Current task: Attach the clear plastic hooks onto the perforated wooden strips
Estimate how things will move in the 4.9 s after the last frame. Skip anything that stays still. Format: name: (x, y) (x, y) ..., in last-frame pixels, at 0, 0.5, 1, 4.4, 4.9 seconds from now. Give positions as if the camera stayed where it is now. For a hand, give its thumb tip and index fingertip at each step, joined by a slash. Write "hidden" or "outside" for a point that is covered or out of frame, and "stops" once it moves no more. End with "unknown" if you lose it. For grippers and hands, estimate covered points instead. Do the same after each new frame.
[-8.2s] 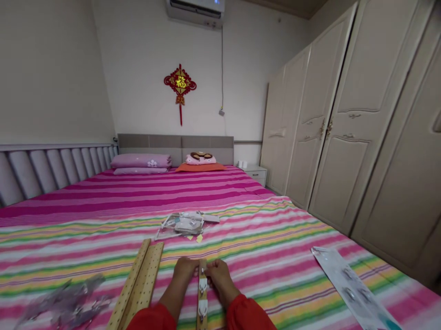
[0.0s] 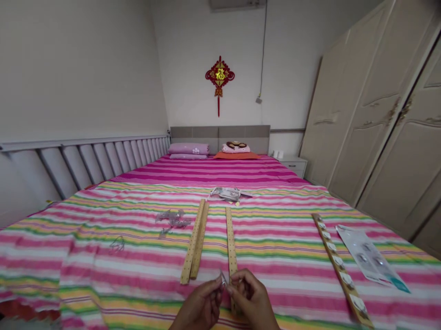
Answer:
clear plastic hook: (225, 281) (231, 292) (235, 299) hidden hidden
left hand: (222, 277)/(219, 279) (230, 280)/(223, 294) (229, 284)/(228, 279) (158, 231)/(158, 236) (157, 228)/(156, 235)
right hand: (227, 283)/(231, 281) (238, 294)/(244, 302) (245, 309)/(245, 309) unknown

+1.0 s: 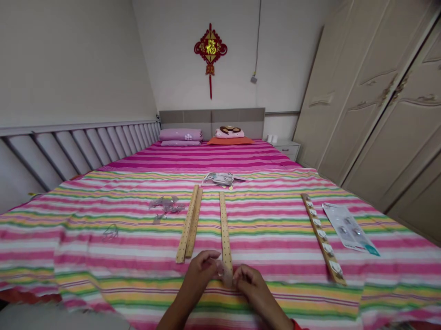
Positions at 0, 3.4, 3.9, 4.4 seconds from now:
clear plastic hook: (227, 274) hidden hidden (229, 264)
clear plastic hook: hidden (152, 221) (155, 218) (180, 220)
left hand: (221, 261)/(220, 258) (151, 219)/(152, 223) (151, 216)/(150, 222) (176, 222)/(176, 218)

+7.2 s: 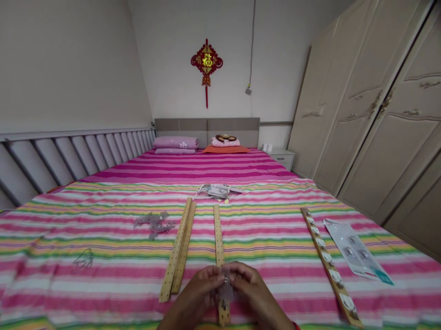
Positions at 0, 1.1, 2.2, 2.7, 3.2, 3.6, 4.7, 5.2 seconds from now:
clear plastic hook: (226, 283) (222, 273) stops
clear plastic hook: hidden hidden hidden hidden hidden hidden (150, 233) (141, 240)
left hand: (226, 277)/(224, 277) (222, 266)/(217, 268) (219, 263)/(214, 264) (222, 273)/(224, 264) (220, 275)/(224, 265) (221, 274)/(222, 257) (150, 238)/(152, 241) (134, 243)/(134, 248)
right hand: (228, 275)/(223, 268) (226, 271)/(230, 283) (225, 269)/(228, 279) (224, 271)/(228, 278) (225, 276)/(229, 273) (224, 275)/(219, 261) unknown

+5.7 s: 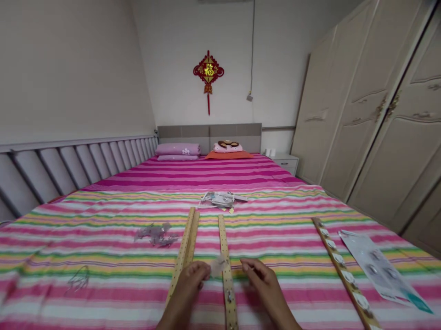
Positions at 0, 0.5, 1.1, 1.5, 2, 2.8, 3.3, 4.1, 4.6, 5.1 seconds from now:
clear plastic hook: (218, 266) (228, 264) (226, 266) (227, 265) (227, 265) (229, 265) (227, 267) stops
clear plastic hook: hidden hidden hidden hidden hidden hidden hidden hidden (170, 232) (180, 231)
left hand: (209, 264)/(207, 272) (226, 250)/(225, 253) (223, 256)/(221, 257) (224, 257)/(221, 259) (224, 257)/(220, 259) (227, 253)/(220, 260) (225, 255)/(218, 260) (172, 232)/(173, 235) (169, 231)/(170, 235) (178, 228)/(177, 234)
right hand: (242, 265)/(238, 262) (232, 264)/(234, 268) (230, 265)/(233, 265) (230, 265)/(234, 265) (229, 266)/(234, 266) (230, 270)/(235, 265) (229, 270)/(235, 265) (232, 258)/(237, 271) stops

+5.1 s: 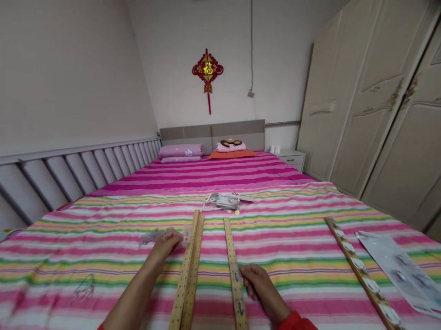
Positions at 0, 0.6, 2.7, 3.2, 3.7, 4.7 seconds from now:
clear plastic hook: (184, 237) (231, 256) stops
left hand: (182, 234)/(181, 240) (226, 248)/(230, 253) (227, 247)/(226, 250) (222, 240)/(223, 247) (174, 244)/(169, 249) (163, 241)/(160, 246)
right hand: (241, 264)/(246, 278) (233, 254)/(232, 256) (231, 252)/(227, 246) (235, 254)/(231, 247) (237, 248)/(235, 255) (238, 246)/(240, 259)

